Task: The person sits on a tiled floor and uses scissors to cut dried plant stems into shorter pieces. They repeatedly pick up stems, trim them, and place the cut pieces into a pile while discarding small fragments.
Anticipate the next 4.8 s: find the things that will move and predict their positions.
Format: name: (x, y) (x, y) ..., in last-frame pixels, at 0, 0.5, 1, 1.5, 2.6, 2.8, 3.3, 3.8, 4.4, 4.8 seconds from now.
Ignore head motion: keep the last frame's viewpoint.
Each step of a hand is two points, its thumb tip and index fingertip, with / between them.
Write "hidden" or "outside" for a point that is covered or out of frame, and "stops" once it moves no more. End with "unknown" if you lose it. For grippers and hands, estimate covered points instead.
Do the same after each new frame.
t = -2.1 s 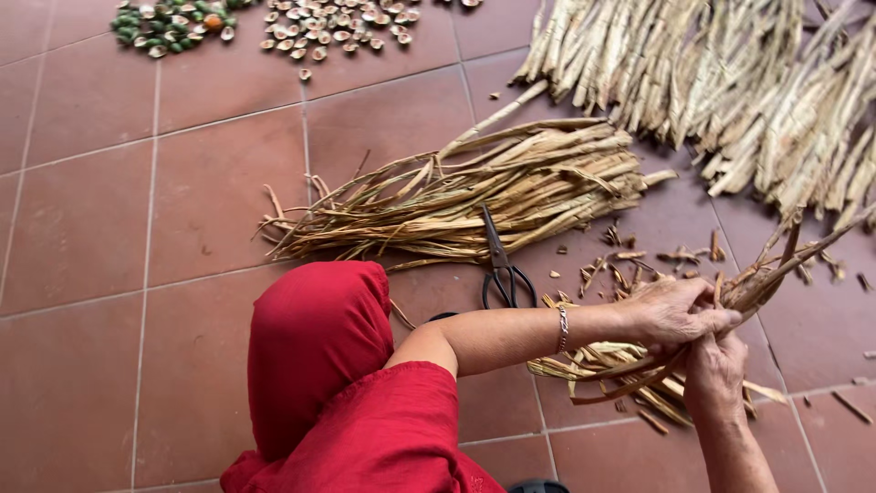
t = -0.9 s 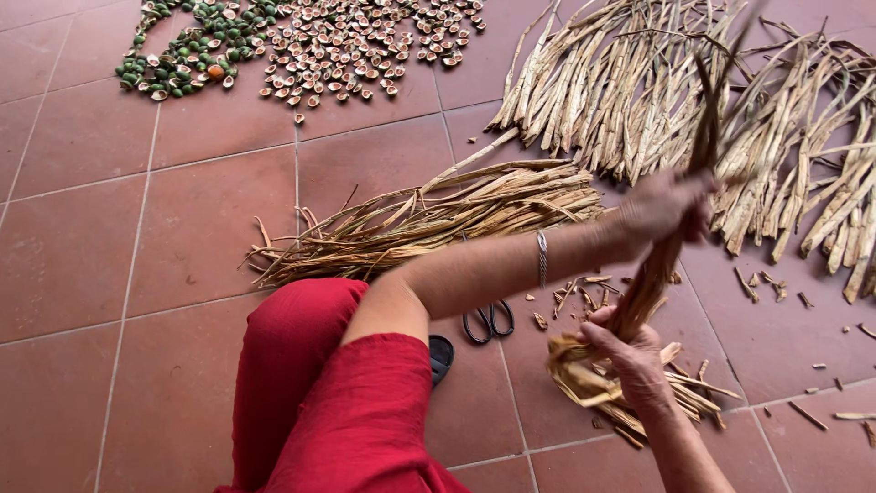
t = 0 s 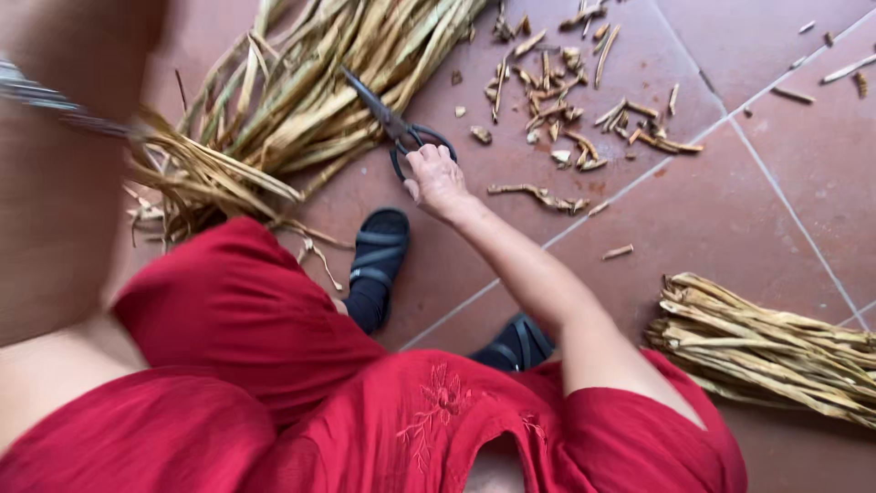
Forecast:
black-handled scissors: (397, 130) (404, 128) (511, 82) (500, 88) (549, 109) (526, 106) (521, 103) (548, 82) (360, 89) (367, 139)
handful of long dried stems: (276, 86) (312, 40) (329, 24) (349, 36) (387, 57) (396, 59) (371, 62) (323, 54) outside (347, 4)
right hand: (399, 182)/(401, 154) (399, 139)/(424, 114) (482, 107)/(478, 81) (502, 113)/(495, 75) (551, 144)/(525, 98) (533, 141)/(508, 104) (521, 130)/(524, 95) (541, 103)/(520, 97) (368, 120)/(370, 58) (324, 78)/outside

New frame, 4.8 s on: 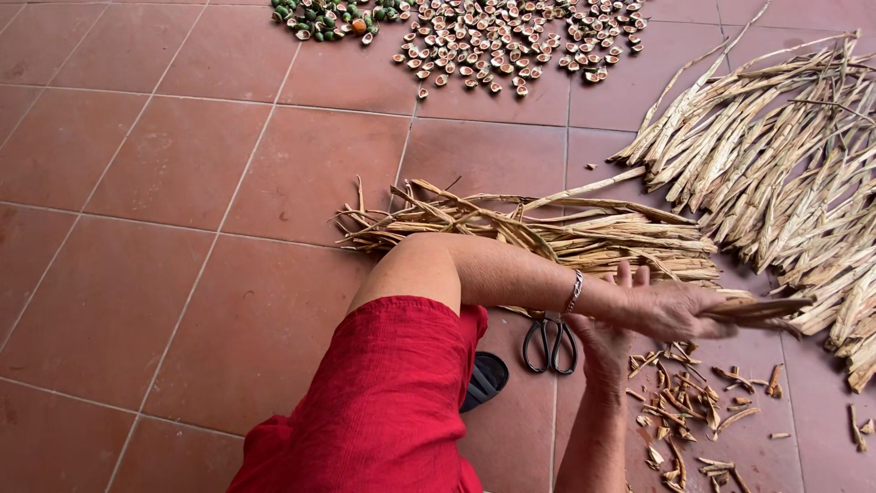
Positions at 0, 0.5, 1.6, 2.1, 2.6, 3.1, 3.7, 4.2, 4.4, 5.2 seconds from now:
handful of long dried stems: (602, 281) (658, 344) outside outside outside outside outside outside outside outside
left hand: (751, 340)/(771, 313) (665, 380)/(695, 330) outside outside outside outside outside outside outside outside
right hand: (568, 313)/(631, 272) (698, 330)/(672, 317) unknown

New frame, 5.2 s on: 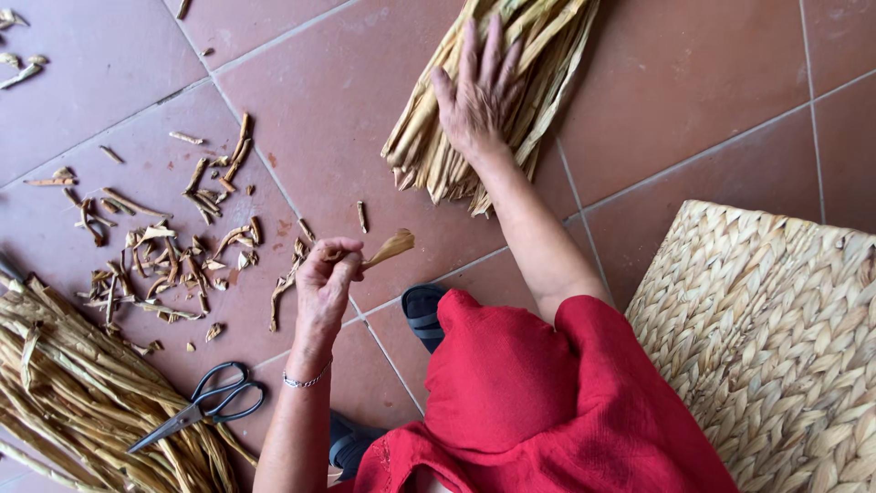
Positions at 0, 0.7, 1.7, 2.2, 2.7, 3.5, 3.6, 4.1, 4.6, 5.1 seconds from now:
black-handled scissors: (192, 414) (192, 414) (164, 377) (82, 381) (90, 315) (5, 382) outside (15, 418) (22, 433) (83, 422)
handful of long dried stems: (500, 68) (453, 6) hidden hidden hidden hidden hidden hidden hidden hidden
large bundle of dried stems: (89, 397) (89, 397) (89, 397) (138, 447) (96, 450) outside outside stops
short strip of dried stem: (376, 255) (264, 254) (156, 191) stops
small bunch of flat dried stems: hidden hidden hidden hidden hidden hidden hidden outside (118, 452) (134, 448)
left hand: (351, 255)/(353, 246) (234, 284)/(201, 259) (143, 432)/(72, 478) (252, 386)/(143, 435) (160, 432)/(141, 440) outside (179, 465)/(164, 466) (115, 413)/(96, 422) (36, 377)/(45, 364) (86, 376)/(106, 364)
right hand: (424, 54)/outside (327, 67)/(318, 31) (237, 331)/(201, 333) (159, 346)/(149, 317) (162, 289)/(163, 269) (87, 327)/(102, 309) (81, 344)/(98, 320) (85, 354)/(109, 338) (91, 373)/(107, 344) (136, 388)/(156, 352)

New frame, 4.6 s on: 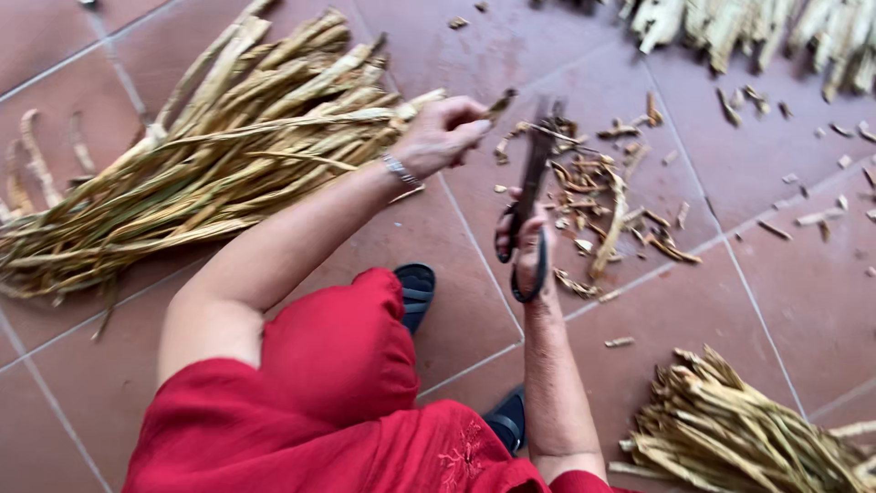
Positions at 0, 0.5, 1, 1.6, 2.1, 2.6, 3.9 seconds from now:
black-handled scissors: (528, 196) (510, 217) (488, 216) (490, 210) (535, 206) (505, 205) (478, 209)
small bunch of flat dried stems: (383, 162) (396, 185) (379, 187) (389, 193) (323, 177) (359, 175) (422, 197)
left hand: (486, 123)/(490, 125) (484, 165)/(484, 173) (470, 169)/(465, 180) (480, 167)/(475, 175) (357, 90)/(352, 97) (372, 116)/(375, 108) (455, 174)/(455, 182)
right hand: (540, 221)/(515, 189) (508, 240)/(490, 213) (491, 237)/(467, 227) (510, 225)/(476, 223) (561, 213)/(516, 211) (523, 218)/(492, 221) (476, 226)/(462, 228)

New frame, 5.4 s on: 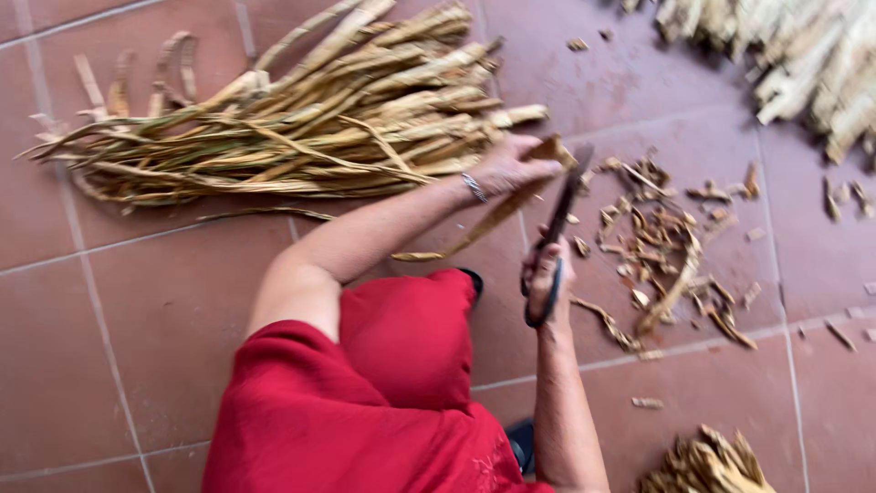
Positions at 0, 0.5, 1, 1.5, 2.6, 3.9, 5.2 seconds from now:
black-handled scissors: (554, 233) (544, 240) (535, 244) (535, 240) (552, 247) (523, 244) (533, 246)
small bunch of flat dried stems: (493, 216) (482, 234) (481, 237) (475, 241) (391, 189) (458, 239) (403, 194)
left hand: (560, 167)/(564, 159) (544, 189)/(547, 185) (539, 193)/(540, 194) (534, 201)/(536, 203) (470, 177)/(466, 162) (519, 189)/(516, 194) (494, 180)/(488, 172)
right hand: (554, 248)/(540, 230) (538, 258)/(538, 237) (530, 259)/(525, 251) (536, 261)/(527, 241) (556, 255)/(529, 251) (517, 256)/(520, 244) (527, 256)/(520, 249)

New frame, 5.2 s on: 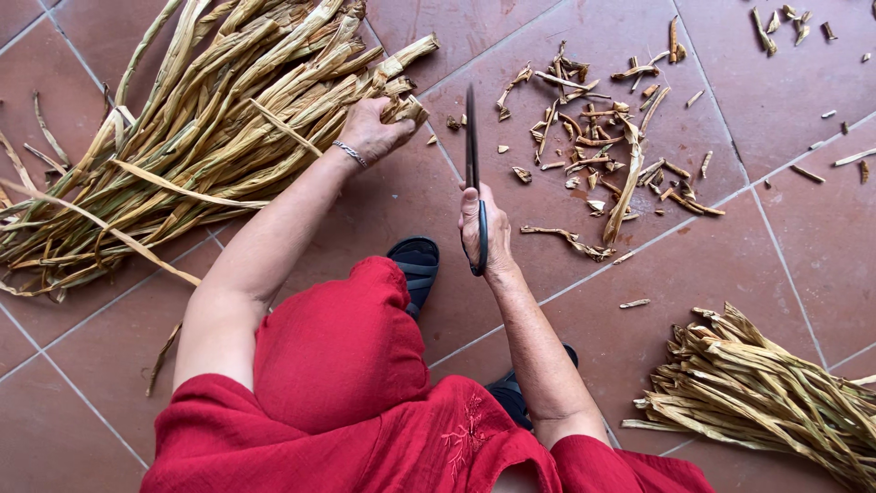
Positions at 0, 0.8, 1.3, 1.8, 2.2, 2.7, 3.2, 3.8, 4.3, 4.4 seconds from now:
black-handled scissors: (472, 178) (459, 186) (498, 170) (478, 181) (452, 186) (453, 188) (508, 169) (466, 187) (452, 190) (452, 190)
small bunch of flat dried stems: (328, 171) (374, 203) (327, 195) (304, 181) (350, 195) (366, 203) (330, 184) (317, 199) (369, 207) (373, 206)
left hand: (415, 124)/(407, 118) (435, 133)/(434, 130) (386, 125)/(378, 119) (384, 95)/(366, 84) (410, 120)/(405, 107) (433, 140)/(431, 130) (375, 103)/(364, 100) (401, 135)/(390, 122) (430, 146)/(427, 134) (431, 149)/(429, 136)
right hand: (466, 191)/(464, 186) (453, 200)/(459, 196) (496, 179)/(478, 183) (476, 191)/(464, 195) (452, 198)/(449, 191) (453, 201)/(450, 192) (510, 179)/(486, 182) (462, 198)/(458, 198) (446, 206)/(453, 184) (447, 205)/(453, 188)

